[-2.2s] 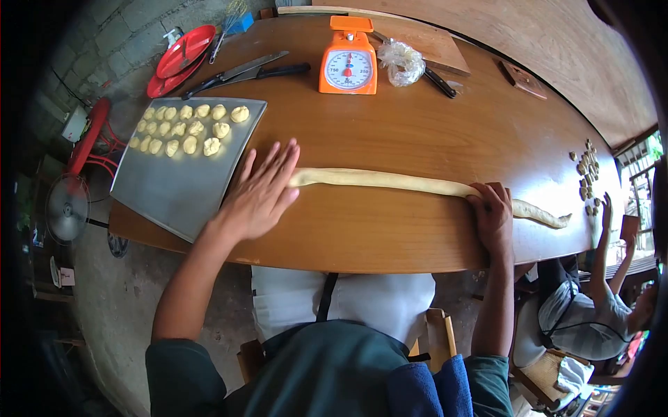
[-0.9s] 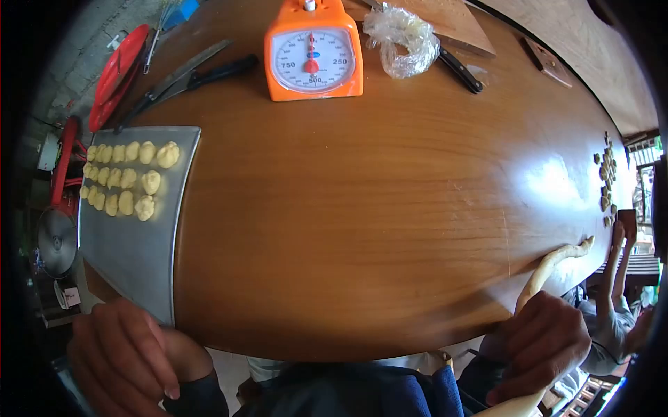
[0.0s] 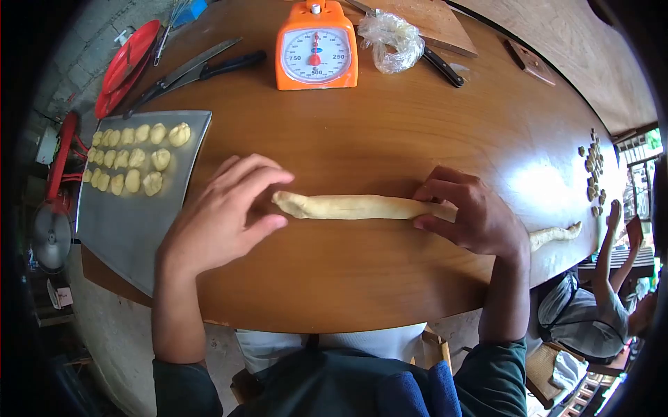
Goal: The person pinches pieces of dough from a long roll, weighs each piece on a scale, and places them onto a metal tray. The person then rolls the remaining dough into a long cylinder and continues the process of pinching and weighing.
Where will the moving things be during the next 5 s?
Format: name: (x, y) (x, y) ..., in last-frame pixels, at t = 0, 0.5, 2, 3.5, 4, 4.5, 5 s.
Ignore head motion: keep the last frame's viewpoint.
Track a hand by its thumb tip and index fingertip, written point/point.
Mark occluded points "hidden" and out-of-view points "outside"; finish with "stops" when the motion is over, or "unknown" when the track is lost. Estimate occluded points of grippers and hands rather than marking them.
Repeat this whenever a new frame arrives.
long dough roll: (438, 212) (404, 199) (399, 212) (462, 248) (464, 242) (460, 251) (462, 250)
left hand: (278, 220)/(285, 185) (324, 218)/(319, 199) (336, 246)/(348, 199) (308, 202)/(311, 191) (357, 249)/(343, 182) (328, 208)/(298, 207) (301, 167)/(303, 179)
right hand: (419, 221)/(423, 199) (394, 218)/(397, 192) (392, 227)/(412, 223) (330, 222)/(338, 185) (334, 236)/(324, 191) (316, 241)/(326, 212) (316, 235)/(333, 213)

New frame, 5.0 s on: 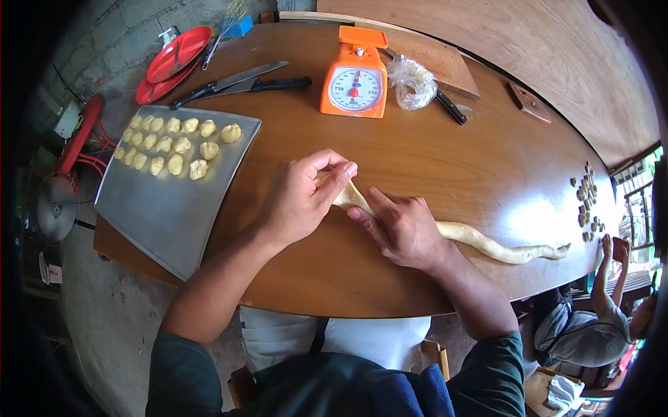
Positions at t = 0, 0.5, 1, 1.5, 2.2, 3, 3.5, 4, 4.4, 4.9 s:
long dough roll: (461, 231) (458, 231) (457, 231) (459, 232) (483, 251) stops
small dough piece: hidden hidden hidden hidden (317, 172) (350, 177) (361, 194) (370, 189) stops
left hand: (351, 164)/(347, 176) (369, 186)/(345, 191) (371, 188)/(341, 196) (365, 187)/(349, 191) (332, 143)/(315, 160) (353, 172)/(369, 164) (371, 200)/(374, 189) (357, 177)/(376, 179) (360, 184)/(372, 174) (361, 191)/(373, 184)
right hand: (353, 218)/(366, 205) (350, 221)/(358, 195) (353, 226)/(358, 198) (350, 228)/(355, 207) (369, 222)/(370, 200) (360, 217)/(362, 175) (370, 210)/(371, 186) (370, 204)/(368, 171) (358, 205)/(356, 161) (365, 206)/(363, 162)

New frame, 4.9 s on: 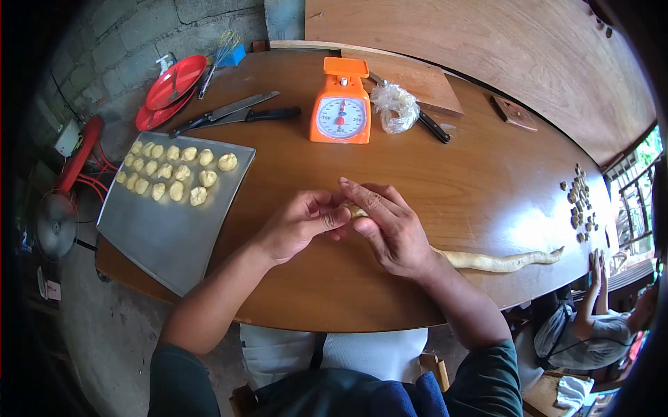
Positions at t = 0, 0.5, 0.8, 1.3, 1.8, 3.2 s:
small dough piece: (356, 212) (358, 203) (353, 213) (342, 44) (346, 57) (347, 60)
left hand: (346, 214)/(359, 207) (351, 207)/(361, 190) (359, 221)/(360, 206) (344, 43)/(340, 38) (342, 53)/(338, 50) (346, 56)/(336, 49)
right hand: (350, 227)/(347, 188) (366, 214)/(367, 193) (371, 215)/(367, 195) (384, 204)/(385, 190) (371, 217)/(369, 200) unknown

